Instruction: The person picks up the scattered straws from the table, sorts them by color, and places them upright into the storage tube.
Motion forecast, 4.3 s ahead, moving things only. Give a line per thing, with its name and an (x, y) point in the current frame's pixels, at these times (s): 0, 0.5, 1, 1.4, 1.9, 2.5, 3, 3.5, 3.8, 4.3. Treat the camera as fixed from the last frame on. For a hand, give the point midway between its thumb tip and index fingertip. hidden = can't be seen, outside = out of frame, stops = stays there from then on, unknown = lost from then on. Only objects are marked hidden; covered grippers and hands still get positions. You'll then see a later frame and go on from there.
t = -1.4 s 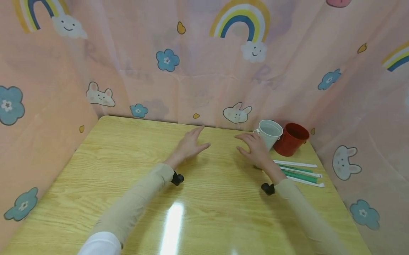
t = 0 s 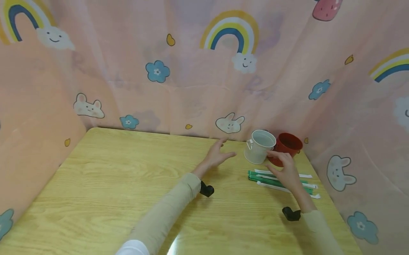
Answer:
white paper-wrapped straw: (283, 174) (283, 174) (283, 174) (283, 174) (283, 174) (278, 173) (282, 174) (285, 172) (285, 168) (285, 157)
left hand: (237, 144) (244, 143) (249, 145) (255, 145) (258, 145) (260, 145) stops
right hand: (271, 159) (279, 161) (283, 165) (281, 168) (278, 171) (276, 173) (277, 174) (279, 172) (282, 169) (286, 158)

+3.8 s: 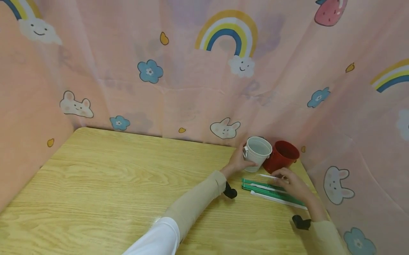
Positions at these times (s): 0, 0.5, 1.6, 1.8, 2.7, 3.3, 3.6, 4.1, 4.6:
white paper-wrapped straw: (281, 178) (281, 168) (290, 132) (290, 127) (273, 137) (267, 137) stops
right hand: (277, 177) (283, 166) (296, 128) (295, 123) (279, 135) (282, 135) (278, 139) (274, 155) (274, 170)

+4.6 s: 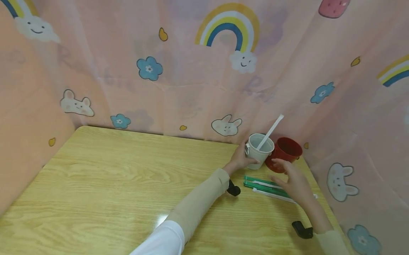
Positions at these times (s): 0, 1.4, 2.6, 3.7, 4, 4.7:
white paper-wrapped straw: (284, 198) (284, 198) (287, 200) (289, 169) (292, 157) (294, 133)
right hand: (276, 168) (276, 194) (278, 195) (289, 165) (292, 152) (299, 132)

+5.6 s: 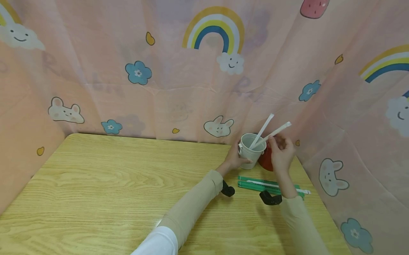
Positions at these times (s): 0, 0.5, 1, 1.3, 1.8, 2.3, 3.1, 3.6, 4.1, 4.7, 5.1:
right hand: (277, 135) (274, 138) (269, 149) (266, 159) (268, 174) (271, 182) (270, 184) (270, 181) (270, 182) stops

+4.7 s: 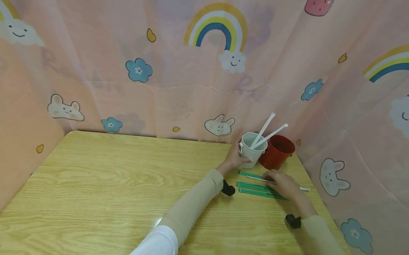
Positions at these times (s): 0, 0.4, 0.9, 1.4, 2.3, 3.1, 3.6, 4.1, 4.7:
white paper-wrapped straw: (277, 183) (277, 184) (270, 177) (274, 168) (284, 142) (279, 131) (274, 135) (269, 136) (269, 135)
right hand: (268, 181) (267, 181) (268, 175) (274, 164) (290, 136) (285, 128) (281, 132) (277, 137) (285, 141)

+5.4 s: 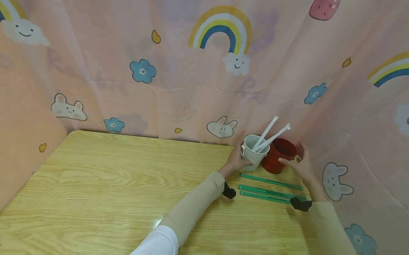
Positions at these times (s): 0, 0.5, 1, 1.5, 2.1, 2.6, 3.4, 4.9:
green wrapped straw: (271, 181) (271, 181) (271, 181) (271, 181) (270, 184) (267, 181) (265, 183) (283, 147)
left hand: (255, 151) (250, 156) (256, 172) (265, 179) (253, 179) (255, 179) (252, 182) (271, 156)
right hand: (296, 148) (293, 150) (290, 151) stops

